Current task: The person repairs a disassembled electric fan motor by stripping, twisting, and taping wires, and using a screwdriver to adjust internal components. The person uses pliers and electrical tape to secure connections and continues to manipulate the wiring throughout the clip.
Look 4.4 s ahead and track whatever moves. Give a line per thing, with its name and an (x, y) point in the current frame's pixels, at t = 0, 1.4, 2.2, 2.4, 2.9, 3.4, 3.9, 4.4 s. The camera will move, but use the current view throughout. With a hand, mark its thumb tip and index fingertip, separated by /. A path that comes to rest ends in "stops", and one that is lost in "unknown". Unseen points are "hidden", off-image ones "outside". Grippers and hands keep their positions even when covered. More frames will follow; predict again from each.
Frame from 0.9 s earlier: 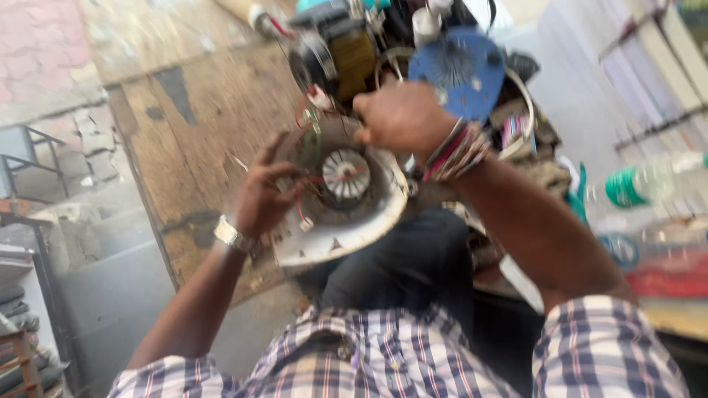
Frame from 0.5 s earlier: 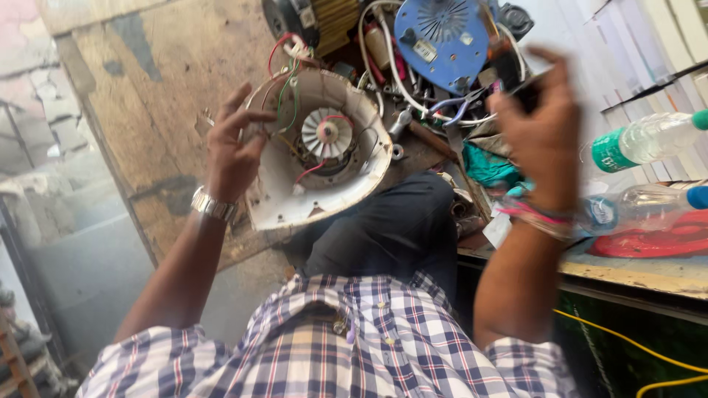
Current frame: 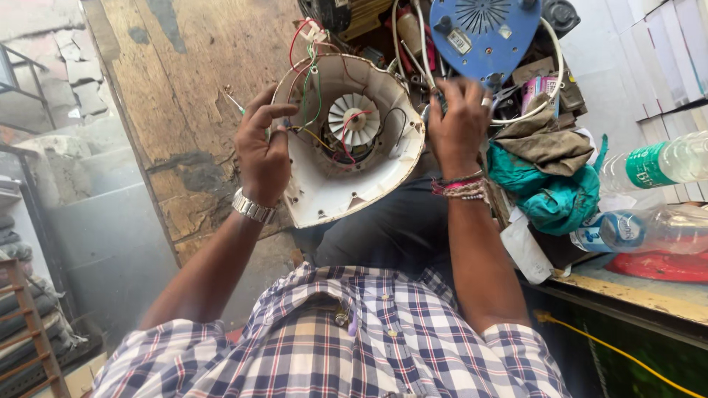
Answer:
white plastic motor housing: (347, 138) (320, 117) stops
red wire with white connector: (346, 127) (414, 84) (412, 84) (409, 85) (425, 102) stops
thin black wire: (398, 119) hidden hidden (362, 181) (375, 186) (381, 170) (384, 168) (375, 172)
left hand: (278, 133)/(292, 112) (355, 141)/(343, 147) (324, 179)/(317, 184) (354, 218)/(345, 220) (340, 214)/(339, 208) (358, 221)/(360, 210) (358, 218)/(363, 213) (351, 226)/(357, 219)
right hand: (428, 100)/(435, 78) (434, 61)/(437, 54) (452, 49)/(438, 60) (452, 46)/(439, 55) (420, 171)/(419, 168) (366, 194)/(366, 202) (373, 199)/(373, 207) (375, 198)/(370, 199)

